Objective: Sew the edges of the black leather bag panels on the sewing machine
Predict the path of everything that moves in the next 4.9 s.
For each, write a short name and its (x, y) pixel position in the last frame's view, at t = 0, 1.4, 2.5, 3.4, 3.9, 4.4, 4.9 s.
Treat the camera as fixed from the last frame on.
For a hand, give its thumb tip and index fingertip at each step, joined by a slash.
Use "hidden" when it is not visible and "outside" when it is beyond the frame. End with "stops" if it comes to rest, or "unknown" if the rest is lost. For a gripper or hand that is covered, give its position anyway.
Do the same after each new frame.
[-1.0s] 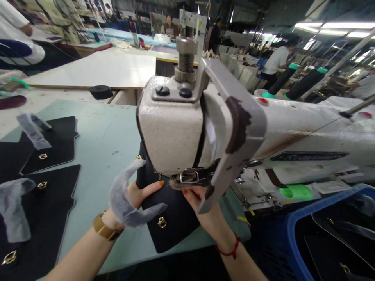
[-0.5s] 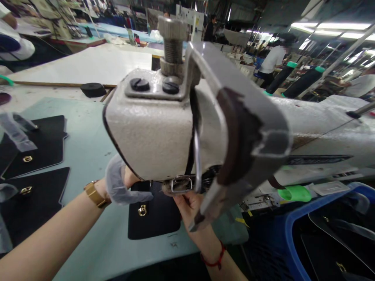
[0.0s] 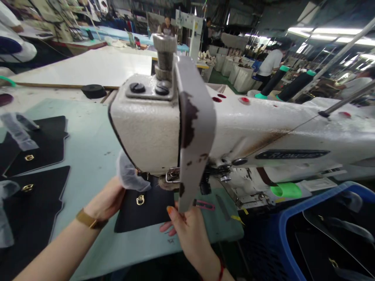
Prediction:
black leather bag panel with wrapped handle: (146, 190) (151, 192) (145, 180) (136, 197) (131, 207) (127, 206) (128, 205)
left hand: (134, 171)/(137, 174) (162, 213)/(163, 234) (163, 187)/(156, 203) unknown
right hand: (166, 205)/(165, 220) (167, 213)/(166, 229) (171, 195)/(167, 204) (171, 215)/(167, 225) (172, 214)/(172, 224) (167, 189)/(166, 207) (168, 188)/(166, 204)

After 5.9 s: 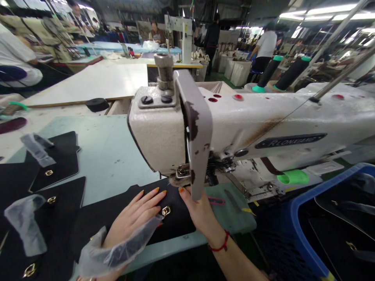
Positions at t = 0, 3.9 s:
black leather bag panel with wrapped handle: (138, 219) (119, 194)
left hand: (154, 218)/(162, 211) (176, 180)/(171, 197)
right hand: (181, 187)/(188, 203) (183, 207)/(179, 223)

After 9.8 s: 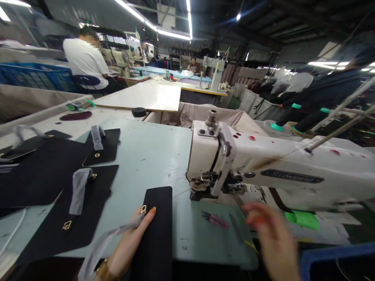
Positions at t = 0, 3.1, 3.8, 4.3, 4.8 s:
black leather bag panel with wrapped handle: (79, 209) (157, 191) (175, 169) (178, 184) (178, 185)
left hand: (151, 209)/(152, 205) (160, 211)/(164, 210) (181, 183)/(183, 186) (183, 181)/(184, 185) (181, 187)/(182, 189)
right hand: (249, 216)/(241, 204) (179, 231)/(170, 229) (189, 196)/(187, 216) (190, 195)/(185, 212) (190, 196)/(181, 209)

